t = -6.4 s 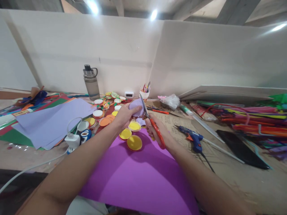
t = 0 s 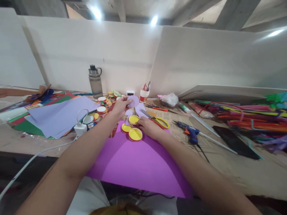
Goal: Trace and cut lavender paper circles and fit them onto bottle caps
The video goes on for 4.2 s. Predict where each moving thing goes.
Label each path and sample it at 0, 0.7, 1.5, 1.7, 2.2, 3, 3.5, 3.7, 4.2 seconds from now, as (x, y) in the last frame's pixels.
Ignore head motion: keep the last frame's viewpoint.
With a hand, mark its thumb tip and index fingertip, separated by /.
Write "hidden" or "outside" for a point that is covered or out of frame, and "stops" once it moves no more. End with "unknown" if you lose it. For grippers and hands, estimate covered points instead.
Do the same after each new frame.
lavender paper circle: (133, 101) (131, 103) (141, 114) (141, 114) (133, 111) (140, 112) (146, 110) stops
lavender paper offcut: (138, 115) (147, 115) (146, 197) stops
white cap with yellow lining: (134, 120) (134, 120) (134, 120) (134, 120) (134, 120) (138, 117) (146, 111) stops
left hand: (133, 100)/(129, 98) (131, 102)/(128, 99) (145, 112)/(141, 111) (143, 108)/(140, 111) (132, 117)/(131, 116) (138, 112)/(138, 112) (143, 105)/(147, 108) (148, 110)/(148, 109) (149, 112)/(150, 109)
right hand: (136, 127)/(136, 128) (152, 122)/(153, 123) (140, 121)/(142, 108) (141, 120)/(143, 109) (141, 121)/(143, 111) (140, 119)/(142, 108) (144, 115)/(147, 103) (144, 115)/(146, 103) (150, 109)/(150, 108)

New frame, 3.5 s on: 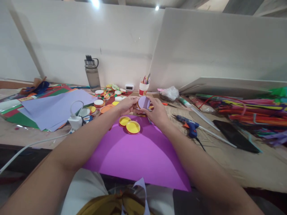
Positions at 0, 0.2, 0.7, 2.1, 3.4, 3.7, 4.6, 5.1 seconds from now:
lavender paper circle: (143, 103) (144, 103) (145, 103) (145, 104) (144, 101) (144, 101) (132, 95) hidden
white cap with yellow lining: (143, 104) (143, 104) (145, 103) (145, 104) (144, 101) (143, 101) (132, 94) (145, 100)
large red cap with yellow lining: (133, 127) (133, 127) (133, 127) (133, 127) (133, 127) (133, 127) (138, 116) (148, 100)
left hand: (141, 98)/(144, 101) (145, 103)/(146, 102) (146, 105)/(148, 101) (147, 106)/(148, 103) (147, 106)/(145, 101) (145, 108)/(143, 102) (134, 98)/(134, 94) (145, 96)/(149, 101)
right hand: (142, 109)/(145, 96) (142, 109)/(144, 96) (148, 102)/(148, 101) (147, 105)/(150, 101) (147, 105)/(147, 105) (146, 106)/(146, 106) (136, 122)/(136, 112) (144, 104)/(150, 95)

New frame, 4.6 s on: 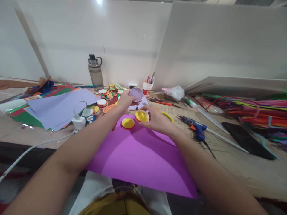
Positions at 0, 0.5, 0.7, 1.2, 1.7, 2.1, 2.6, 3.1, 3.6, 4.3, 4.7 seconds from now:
white cap with yellow lining: (136, 94) (149, 100) (150, 98) (150, 96) (150, 96) (150, 97) (149, 96) (151, 94) (155, 98) (154, 93) (155, 96)
large red cap with yellow lining: (142, 116) (153, 101) (155, 100) (155, 98) (154, 98) (154, 100) (153, 100) (152, 98) (153, 98) (154, 99) (156, 102)
left hand: (138, 98)/(138, 93) (150, 96)/(153, 102) (151, 96)/(154, 97) (151, 96)/(153, 89) (152, 99)/(151, 90) (152, 99)/(152, 92) (154, 101)/(155, 97) (153, 102)/(152, 94) (151, 99)/(153, 98) (154, 101)/(156, 97) (158, 103)/(159, 101)
right hand: (140, 123)/(140, 113) (148, 104)/(155, 95) (150, 103)/(155, 93) (151, 102)/(155, 90) (152, 102)/(155, 90) (151, 104)/(154, 92) (153, 104)/(153, 91) (154, 101)/(157, 89) (167, 91)/(156, 94) (159, 97)/(157, 90) (161, 95)/(157, 94)

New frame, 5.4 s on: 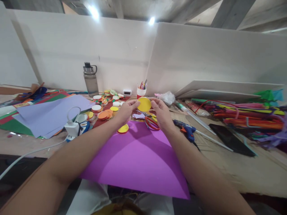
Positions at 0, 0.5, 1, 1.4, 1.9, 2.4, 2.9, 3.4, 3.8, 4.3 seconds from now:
white cap with yellow lining: (144, 104) (132, 97) (134, 95) (139, 96) (144, 101) (143, 102) (143, 102) (140, 113) (139, 116) (134, 109)
large red cap with yellow lining: (144, 105) (132, 97) (135, 98) (139, 101) (144, 106) (143, 106) (143, 107) (142, 109) (139, 112) (134, 106)
small red cap with yellow lining: (123, 128) (122, 128) (133, 121) (129, 129) stops
left hand: (141, 101)/(142, 103) (131, 96)/(130, 96) (133, 99)/(133, 96) (136, 101)/(136, 96) (141, 103)/(143, 99) (141, 104)/(143, 100) (142, 104)/(142, 102) (137, 96)/(137, 107) (142, 107)/(139, 109) (134, 102)/(133, 103)
right hand: (150, 101)/(149, 100) (120, 134)/(119, 119) (131, 124)/(129, 113) (131, 120)/(134, 117) (144, 106)/(145, 105) (144, 107)/(145, 106) (145, 105)/(144, 104) (143, 106)/(142, 109) (141, 105)/(141, 111) (128, 134)/(128, 123)

